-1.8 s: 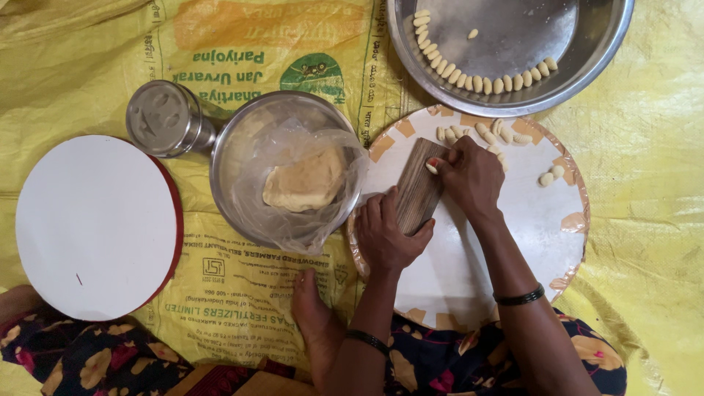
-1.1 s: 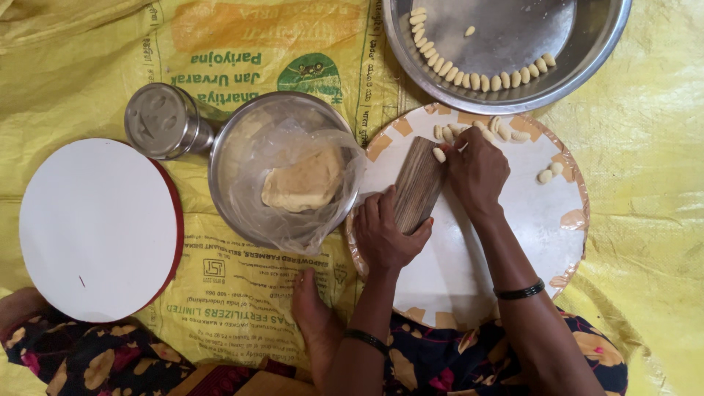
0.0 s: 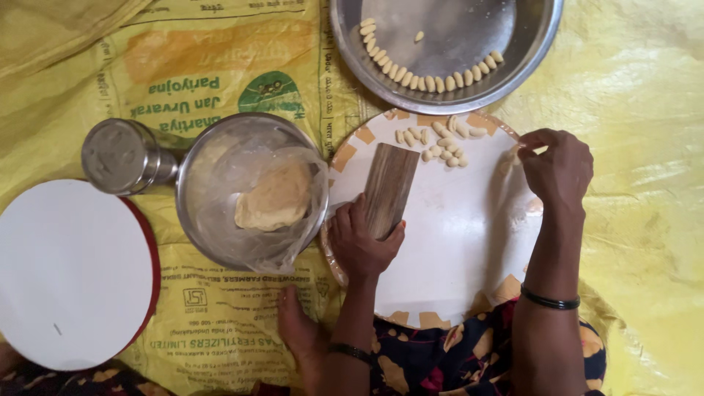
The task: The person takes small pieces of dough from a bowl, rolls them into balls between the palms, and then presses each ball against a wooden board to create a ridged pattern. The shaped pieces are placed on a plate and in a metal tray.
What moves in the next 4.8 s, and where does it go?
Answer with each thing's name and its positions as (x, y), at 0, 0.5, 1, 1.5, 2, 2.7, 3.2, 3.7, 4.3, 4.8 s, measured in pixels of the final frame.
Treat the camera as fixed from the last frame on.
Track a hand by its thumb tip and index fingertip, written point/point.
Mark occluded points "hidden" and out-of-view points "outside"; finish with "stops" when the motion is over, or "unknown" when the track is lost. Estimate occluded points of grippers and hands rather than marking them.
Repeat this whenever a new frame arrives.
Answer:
small dough ball: (515, 153) (508, 159) (397, 169) (385, 184) (383, 182) (387, 177) (391, 172) (395, 166) (403, 159) (453, 152)
right hand: (524, 152)/(524, 141) (506, 161)/(515, 152) (401, 172)/(397, 160) (387, 184)/(389, 172) (381, 181)/(397, 178) (383, 171)/(403, 172) (389, 164)/(409, 165) (394, 159)/(415, 160) (412, 146)/(417, 146) (438, 145)/(441, 139)

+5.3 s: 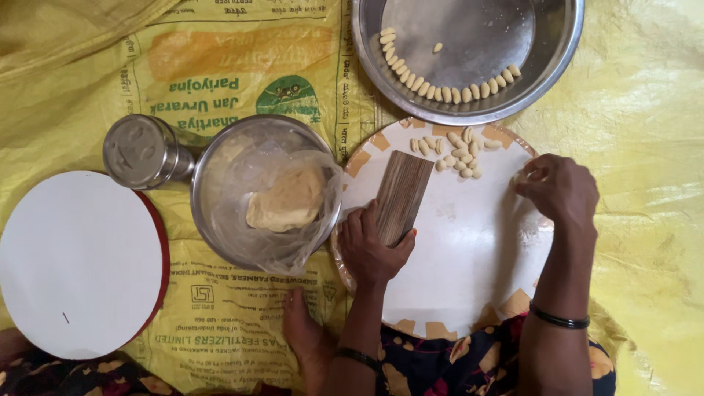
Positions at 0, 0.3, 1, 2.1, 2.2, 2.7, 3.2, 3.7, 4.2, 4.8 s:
small dough ball: (517, 180) (507, 180) (419, 176) (402, 183) (399, 183) (400, 187) (396, 193) (397, 189) (400, 186) (403, 182)
right hand: (516, 190)/(527, 173) (491, 187)/(500, 180) (422, 182)/(418, 172) (405, 183)/(399, 174) (404, 186)/(399, 177) (403, 185)/(409, 181) (397, 194)/(406, 193) (397, 190)/(414, 186) (399, 183)/(419, 182) (401, 177)/(424, 178)

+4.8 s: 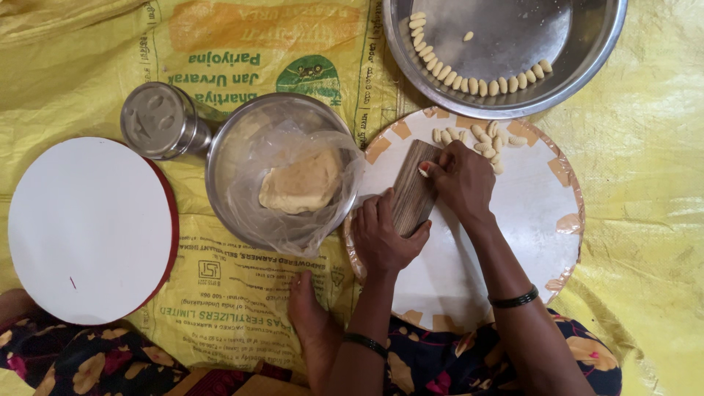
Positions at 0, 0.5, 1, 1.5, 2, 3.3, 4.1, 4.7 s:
small dough ball: (424, 172) (425, 167) (429, 164) (434, 160) (437, 154) hidden (517, 153) (517, 153)
small dough ball: (498, 168) hidden hidden hidden hidden (495, 173) (413, 183) (413, 182)
right hand: (421, 167)/(444, 169) (425, 162)/(448, 168) (429, 158)/(452, 164) (439, 153)/(453, 158) (435, 155)/(448, 150) (492, 179)/(503, 171) (414, 182)/(418, 173) (412, 181)/(428, 179)

